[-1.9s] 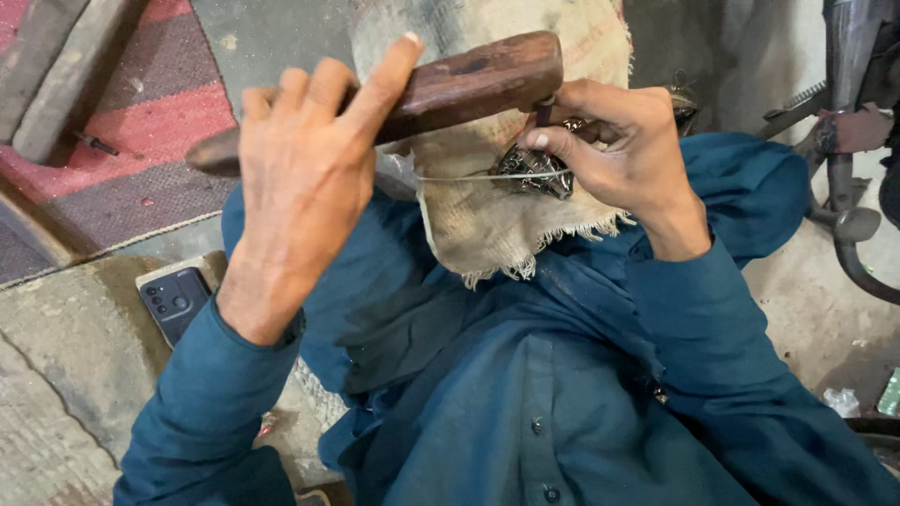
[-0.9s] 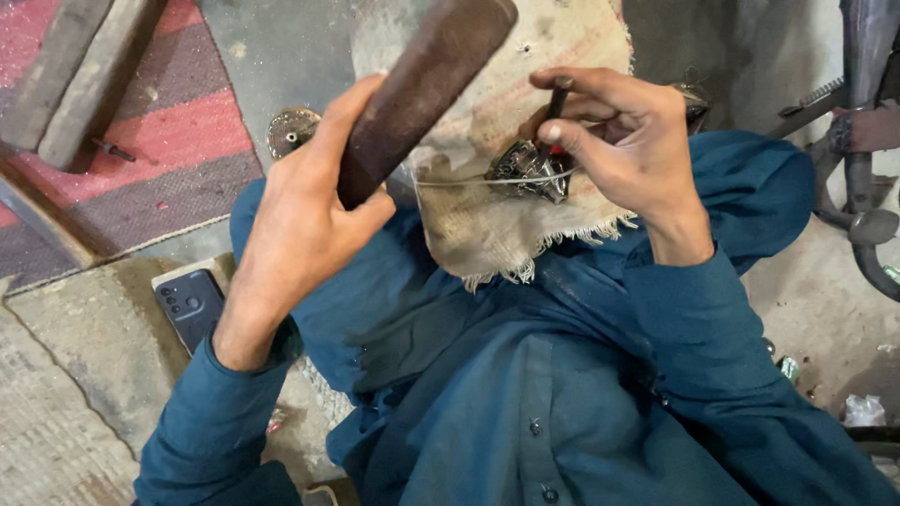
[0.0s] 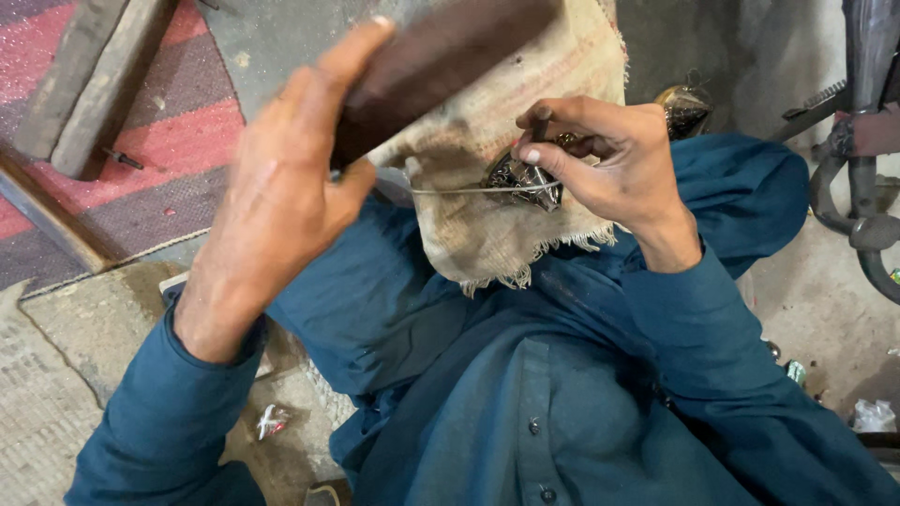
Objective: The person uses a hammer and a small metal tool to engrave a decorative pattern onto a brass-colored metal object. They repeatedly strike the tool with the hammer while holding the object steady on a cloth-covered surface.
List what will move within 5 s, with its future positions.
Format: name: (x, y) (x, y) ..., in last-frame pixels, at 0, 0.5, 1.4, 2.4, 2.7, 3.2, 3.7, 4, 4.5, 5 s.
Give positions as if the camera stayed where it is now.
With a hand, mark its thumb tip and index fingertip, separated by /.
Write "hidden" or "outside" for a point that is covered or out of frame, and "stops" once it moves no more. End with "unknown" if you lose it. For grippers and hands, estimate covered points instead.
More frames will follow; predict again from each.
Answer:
dark wooden mallet stick: (401, 84) (400, 98) (385, 104) (377, 105) (378, 103) (399, 92) (364, 99) (407, 82) (391, 90) (413, 68)
small metal engraving chisel: (537, 134) (538, 126) (538, 121) (540, 122) (548, 118) (551, 124) (542, 139) (544, 133) stops
left hand: (373, 159)/(382, 23) (363, 167)/(375, 59) (349, 130)/(395, 37) (349, 105)/(411, 29) (345, 141)/(388, 47) (361, 154)/(389, 39) (334, 99)/(413, 30) (359, 139)/(403, 15) (347, 118)/(417, 22) (374, 138)/(403, 13)
right hand: (530, 149)/(529, 116) (531, 145)/(528, 110) (533, 139)/(530, 108) (534, 137)/(528, 104) (544, 133)/(541, 98) (541, 141)/(541, 104) (530, 153)/(532, 127) (530, 149)/(537, 115) (528, 148)/(537, 126) (526, 149)/(531, 112)

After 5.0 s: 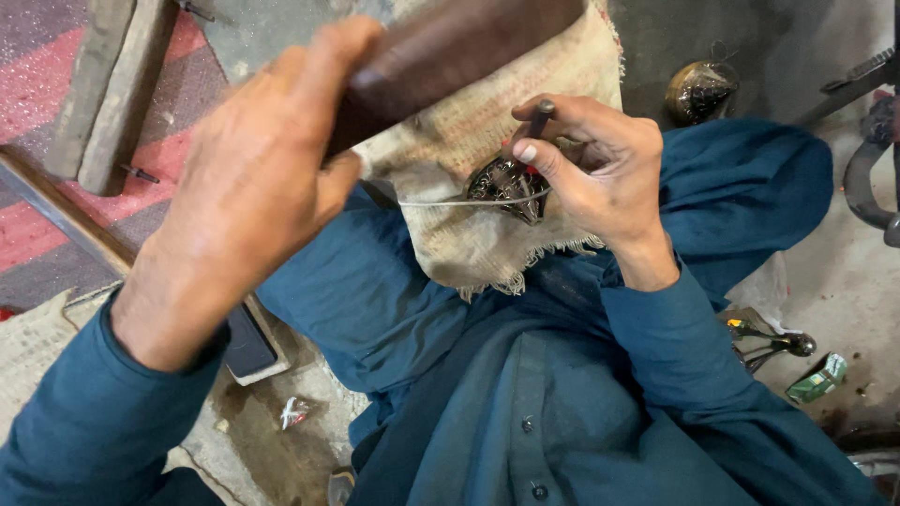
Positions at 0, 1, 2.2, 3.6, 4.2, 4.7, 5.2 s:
dark wooden mallet stick: (387, 82) (372, 70) (329, 93) (373, 71) (336, 67) (321, 80) (409, 324)
small metal engraving chisel: (534, 129) (516, 131) (523, 130) (515, 130) (511, 128) (514, 122) (596, 145)
left hand: (356, 153)/(368, 28) (325, 136)/(354, 8) (291, 87)/(378, 22) (304, 107)/(379, 12) (293, 78)/(366, 7) (290, 99)/(358, 21) (406, 341)/(417, 290)
right hand: (522, 147)/(526, 108) (512, 150)/(508, 112) (513, 147)/(517, 115) (508, 149)/(507, 113) (503, 147)/(504, 107) (511, 140)/(508, 111) (590, 151)/(591, 127)

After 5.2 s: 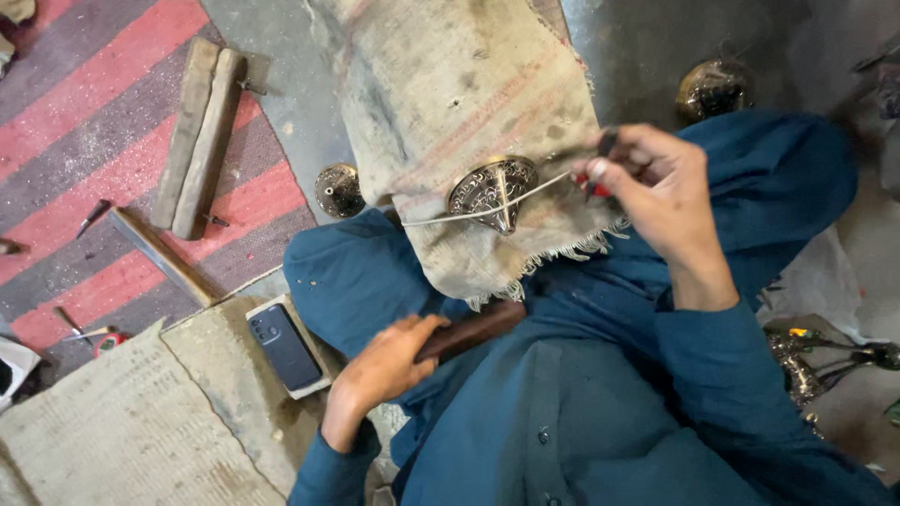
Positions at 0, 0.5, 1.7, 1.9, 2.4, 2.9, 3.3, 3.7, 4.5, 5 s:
dark wooden mallet stick: (439, 342) (438, 337) (438, 337) (438, 337) (464, 335) (419, 264) (392, 225) (383, 242) (371, 230) (363, 224)
small metal engraving chisel: (600, 157) (576, 170) (627, 129) (623, 113) (523, 141) (513, 151) (522, 144) (529, 138) stops
left hand: (438, 358)/(447, 309) (489, 214)/(509, 157) (496, 234)/(490, 216) (472, 243)/(464, 217) (487, 346)/(474, 313) (444, 308)/(414, 256) (416, 247)/(379, 186) (404, 243)/(377, 183) (407, 230)/(362, 169) (395, 218)/(356, 163)
right hand: (595, 163)/(593, 141) (575, 188)/(568, 166) (626, 138)/(622, 113) (606, 125)/(609, 87) (525, 157)/(509, 126) (519, 160)/(503, 141) (533, 149)/(512, 132) (531, 146)/(518, 126) stops

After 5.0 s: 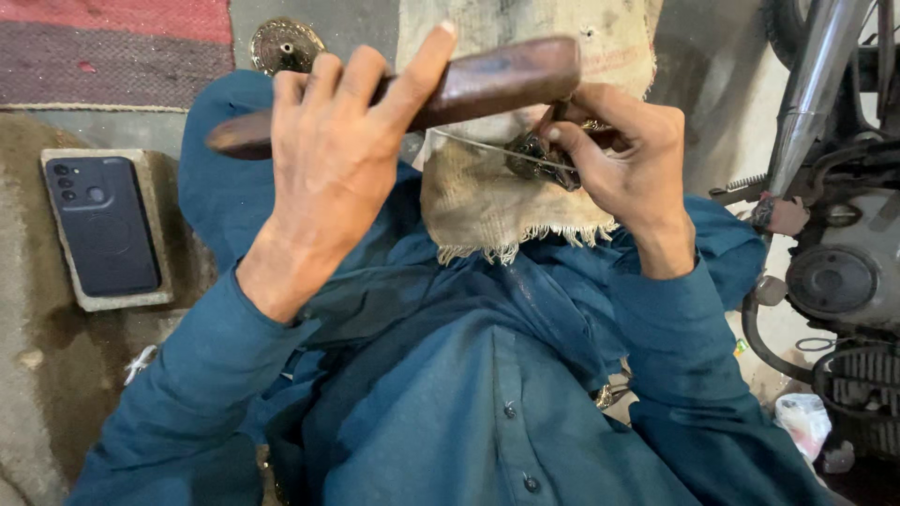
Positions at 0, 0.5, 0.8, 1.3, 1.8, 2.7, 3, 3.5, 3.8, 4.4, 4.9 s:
dark wooden mallet stick: (405, 101) (429, 60) (399, 97) (375, 119) (453, 24) (464, 50) (484, 32) (452, 40) (467, 0) (366, 90) (490, 10)
small metal engraving chisel: (557, 115) (547, 116) (540, 117) (554, 105) (535, 113) (537, 110) (539, 113) (537, 112) (536, 109) (562, 111) (553, 119)
left hand: (396, 122)/(433, 25) (391, 125)/(425, 18) (371, 117)/(432, 32) (378, 181)/(353, 102) (375, 97)/outside (373, 93)/outside (388, 83)/outside (379, 66)/outside (381, 70)/outside (356, 157)/(346, 65) (391, 101)/outside
right hand: (558, 125)/(560, 96) (544, 122)/(544, 91) (537, 128)/(541, 93) (545, 120)/(550, 82) (530, 123)/(541, 92) (533, 117)/(540, 93) (535, 115)/(539, 93) (529, 119)/(535, 85) (530, 119)/(533, 84) (549, 123)/(558, 85) (538, 131)/(551, 100)

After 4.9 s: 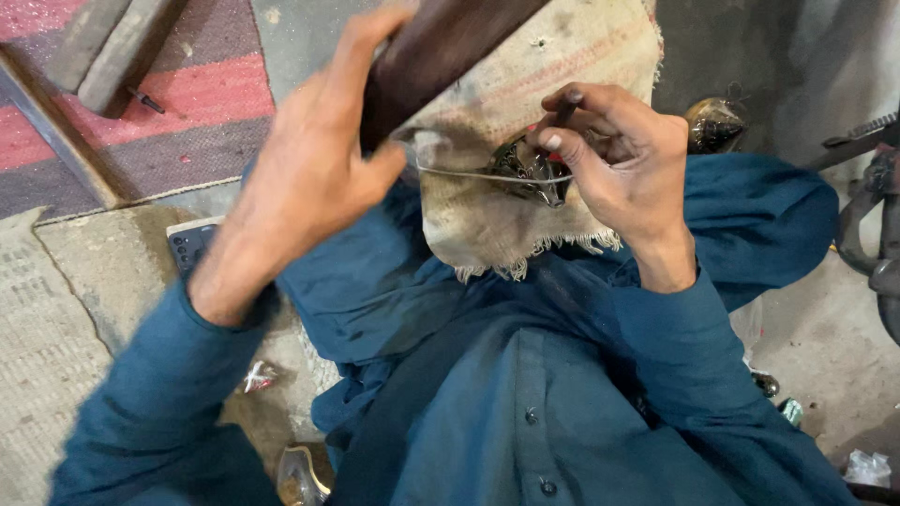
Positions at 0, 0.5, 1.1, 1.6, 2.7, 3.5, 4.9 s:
dark wooden mallet stick: (422, 59) (386, 72) (431, 63) (390, 59) (416, 60) (390, 57) (443, 22)
small metal engraving chisel: (561, 117) (570, 114) (558, 116) (554, 117) (564, 116) (549, 125) (544, 124)
left hand: (385, 144)/(396, 33) (345, 106)/(393, 10) (381, 109)/outside (362, 81)/outside (365, 132)/outside (359, 76)/outside (360, 92)/outside
right hand: (547, 133)/(555, 97) (552, 126)/(565, 93) (542, 127)/(553, 100) (540, 132)/(548, 100) (550, 134)/(557, 93) (536, 141)/(543, 116) (535, 141)/(539, 105)

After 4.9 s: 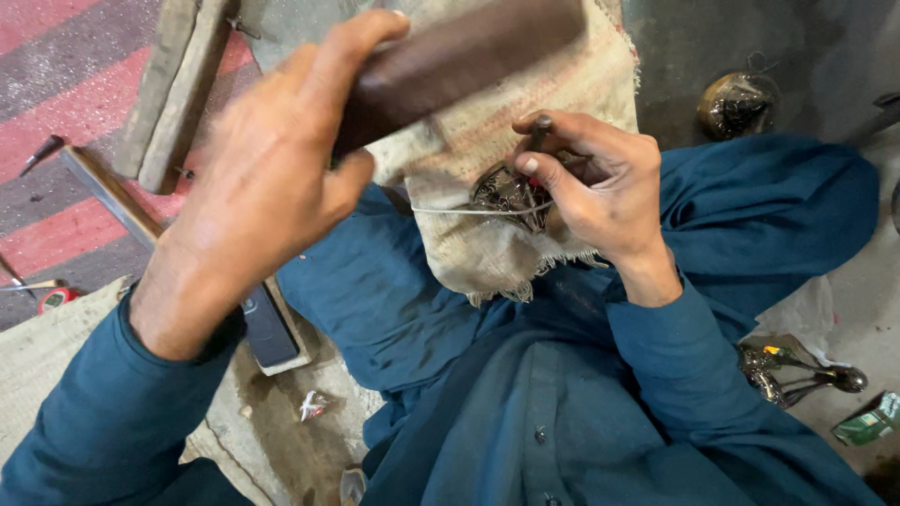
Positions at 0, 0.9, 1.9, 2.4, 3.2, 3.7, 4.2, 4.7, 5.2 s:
dark wooden mallet stick: (401, 84) (340, 128) (348, 195) (348, 195) (404, 218) (407, 202) (392, 186) (394, 187) (390, 180)
small metal engraving chisel: (536, 142) (546, 133) (595, 169) (650, 129) (528, 142) (531, 147) (543, 135) stops
engraved brass cone: (510, 197) (510, 197) (528, 166) (532, 187) stops
left hand: (347, 151)/(390, 36) (320, 147)/(354, 70) (500, 206)/(523, 135) (484, 210)/(436, 153) (427, 255)/(394, 203) (405, 233)/(397, 158) (411, 226)/(364, 157) (407, 214)/(373, 139) (404, 210)/(380, 141)
right hand: (530, 160)/(528, 125) (540, 147)/(539, 122) (589, 187)/(583, 161) (637, 139)/(642, 115) (532, 156)/(523, 121) (536, 152)/(516, 115) (542, 146)/(535, 116) (540, 146)/(524, 116) (543, 146)/(527, 120)

